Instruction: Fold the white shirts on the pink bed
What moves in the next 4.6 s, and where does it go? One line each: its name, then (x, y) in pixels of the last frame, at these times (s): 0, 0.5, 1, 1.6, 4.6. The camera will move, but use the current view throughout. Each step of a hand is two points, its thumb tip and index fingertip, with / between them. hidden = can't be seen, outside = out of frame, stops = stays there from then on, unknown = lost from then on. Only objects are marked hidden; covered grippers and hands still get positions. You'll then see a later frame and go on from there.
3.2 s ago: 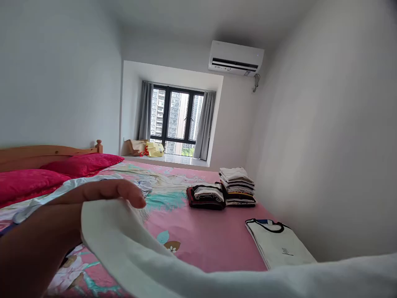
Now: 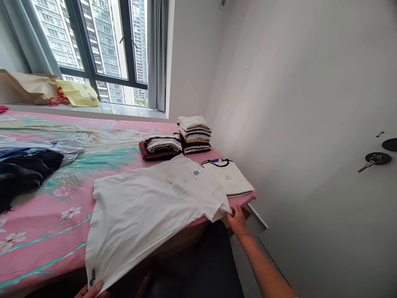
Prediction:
white printed polo shirt: (158, 203) (158, 205) (160, 204) (168, 207) hidden

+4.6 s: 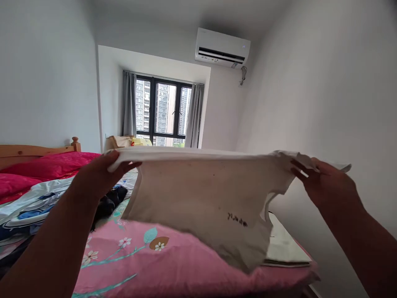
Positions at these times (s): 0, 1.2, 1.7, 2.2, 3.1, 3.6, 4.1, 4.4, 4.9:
white printed polo shirt: hidden (199, 254) (198, 255) (187, 249) (192, 244) (189, 239) (186, 234) (190, 230) (190, 239)

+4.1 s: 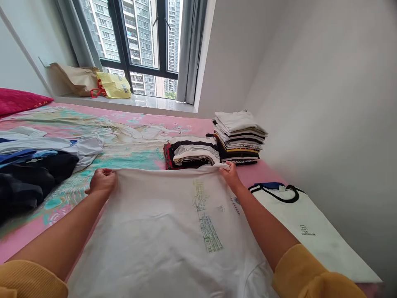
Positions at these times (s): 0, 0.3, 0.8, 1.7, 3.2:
white printed polo shirt: (174, 236) (181, 236) (181, 248) (188, 268) (190, 274)
left hand: (119, 168)/(111, 170) (149, 223)/(152, 209) outside/(110, 272) outside outside
right hand: (223, 168)/(228, 163) (205, 217)/(202, 202) (229, 237)/(229, 218) outside outside

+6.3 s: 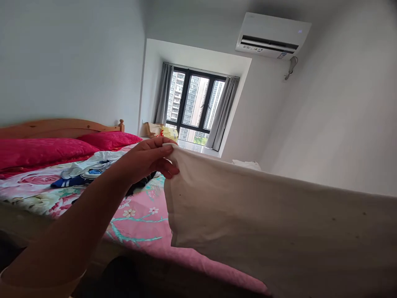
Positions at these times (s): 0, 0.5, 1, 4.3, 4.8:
white printed polo shirt: (285, 232) (240, 253) (248, 229) (202, 232) (200, 231)
left hand: (175, 149)/(177, 149) (168, 180)/(169, 184) (186, 171)/(186, 172) (156, 204)/(153, 205) (167, 255)/(160, 270)

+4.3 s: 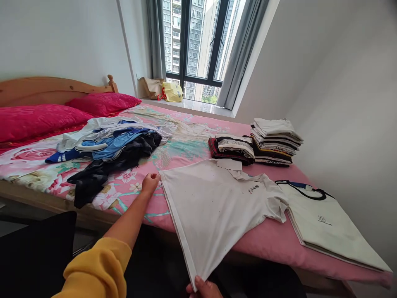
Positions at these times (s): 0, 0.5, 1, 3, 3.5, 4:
white printed polo shirt: (217, 201) (216, 203) (216, 204) (210, 198) (205, 194) (204, 212)
left hand: (162, 175)/(159, 176) (180, 231)/(174, 244) (176, 211)/(172, 224) (167, 169)/(162, 173) (172, 149)/(168, 150) (156, 201)/(155, 199)

